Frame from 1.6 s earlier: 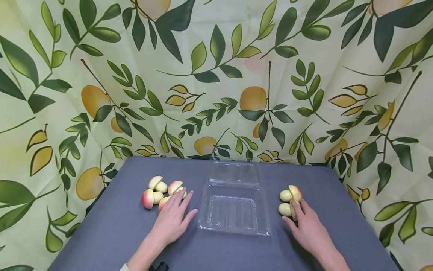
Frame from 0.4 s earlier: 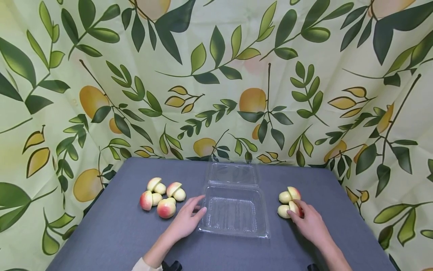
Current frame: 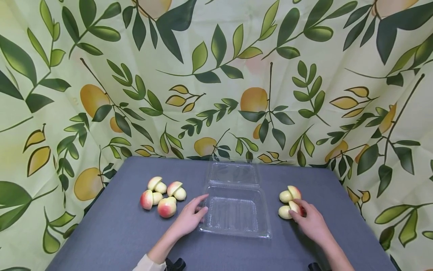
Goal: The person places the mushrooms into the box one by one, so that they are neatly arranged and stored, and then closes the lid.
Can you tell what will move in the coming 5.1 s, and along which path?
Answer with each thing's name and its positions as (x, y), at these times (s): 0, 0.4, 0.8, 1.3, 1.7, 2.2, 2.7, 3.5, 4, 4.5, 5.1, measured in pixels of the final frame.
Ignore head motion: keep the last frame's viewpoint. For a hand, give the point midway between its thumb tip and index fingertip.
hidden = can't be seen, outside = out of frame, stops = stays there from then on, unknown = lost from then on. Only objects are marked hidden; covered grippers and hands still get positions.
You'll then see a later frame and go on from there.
red-capped toy mushroom: (290, 212) (289, 212) (287, 211) (282, 206) (272, 201) (259, 200) (249, 200) (230, 203) (222, 205) (218, 203) (216, 201)
right hand: (295, 208) (294, 208) (291, 207) (286, 201) (275, 196) (262, 195) (250, 196) (230, 199) (222, 200) (219, 200) (222, 199)

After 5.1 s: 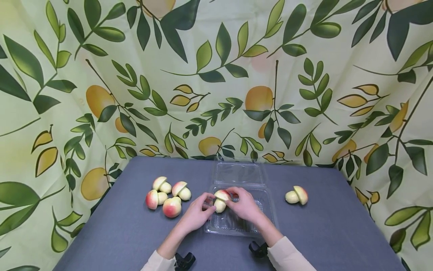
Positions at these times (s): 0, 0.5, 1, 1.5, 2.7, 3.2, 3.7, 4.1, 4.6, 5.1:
red-capped toy mushroom: (296, 196) (296, 196) (296, 196) (296, 196) (296, 196) (296, 195) (291, 197) (285, 197) (280, 193) (268, 194)
right hand: (227, 199) (236, 198) (254, 193) (275, 192) (306, 189) (302, 190) (296, 191) (290, 191) (286, 186) (272, 188)

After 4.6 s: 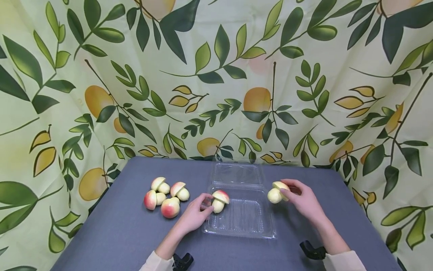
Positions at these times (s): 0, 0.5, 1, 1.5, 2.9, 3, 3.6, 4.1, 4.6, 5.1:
red-capped toy mushroom: (278, 193) (265, 194) (252, 199) (243, 201) (235, 205) stops
right hand: (284, 186) (270, 188) (255, 193) (246, 196) (239, 201) (240, 201) (251, 201) (267, 200) (271, 204) (268, 206)

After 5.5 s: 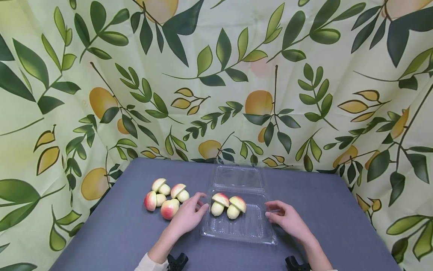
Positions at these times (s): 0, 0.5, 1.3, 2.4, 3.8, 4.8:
red-capped toy mushroom: (170, 209) (170, 209) (170, 208) (176, 209) (191, 206) (220, 195)
left hand: (208, 203) (195, 205) (174, 205) (179, 210) (192, 202) (223, 192)

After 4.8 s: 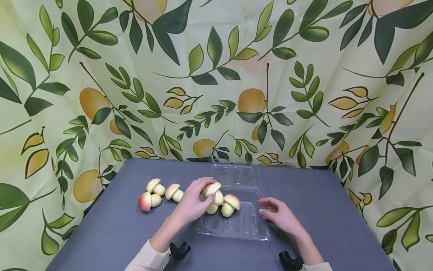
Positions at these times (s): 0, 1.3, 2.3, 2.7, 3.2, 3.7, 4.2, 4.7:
red-capped toy mushroom: (214, 193) (243, 203) (249, 207) stops
left hand: (217, 191) (250, 202) (257, 204) (257, 204) (255, 200) (246, 198) (232, 195) (212, 191)

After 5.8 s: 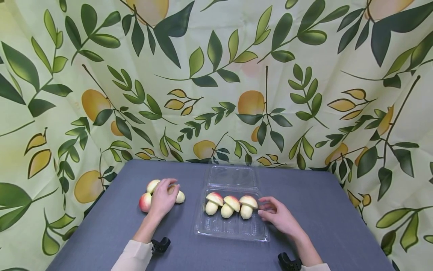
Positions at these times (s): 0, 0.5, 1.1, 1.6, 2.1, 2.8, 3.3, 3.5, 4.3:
red-capped toy mushroom: (176, 194) (179, 195) (185, 199) (188, 197) (194, 195) (216, 203) (231, 211) (235, 215) (250, 225)
left hand: (179, 185) (181, 189) (189, 192) (192, 191) (201, 190) (224, 200) (239, 209) (244, 213) (258, 224)

